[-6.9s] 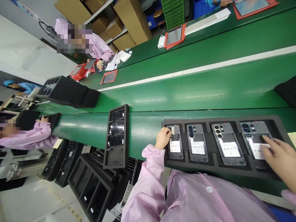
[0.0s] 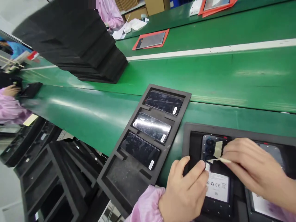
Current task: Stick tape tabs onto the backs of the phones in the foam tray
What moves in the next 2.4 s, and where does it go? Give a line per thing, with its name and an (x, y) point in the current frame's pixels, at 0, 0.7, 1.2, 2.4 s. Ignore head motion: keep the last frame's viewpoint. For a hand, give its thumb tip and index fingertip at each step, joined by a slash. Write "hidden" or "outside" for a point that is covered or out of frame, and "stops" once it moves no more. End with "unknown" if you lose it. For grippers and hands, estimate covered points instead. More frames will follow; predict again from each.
pale yellow tape tab: (219, 160) (216, 146) (202, 152) (202, 150)
left hand: (203, 181)/(206, 171) (229, 217)/(220, 186) (209, 185)/(205, 177) (208, 183)/(205, 175)
right hand: (224, 160)/(219, 163) (216, 147)/(216, 151) (206, 144)/(207, 150) (202, 146)/(204, 147)

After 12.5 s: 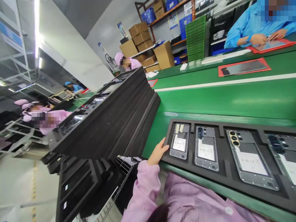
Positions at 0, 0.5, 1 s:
black foam tray: (225, 154) (216, 152) (207, 148)
phone with gold lenses: (250, 159) (230, 154) (230, 154)
left hand: (170, 147)/(169, 137) (173, 136)/(169, 125) (183, 154)/(181, 138)

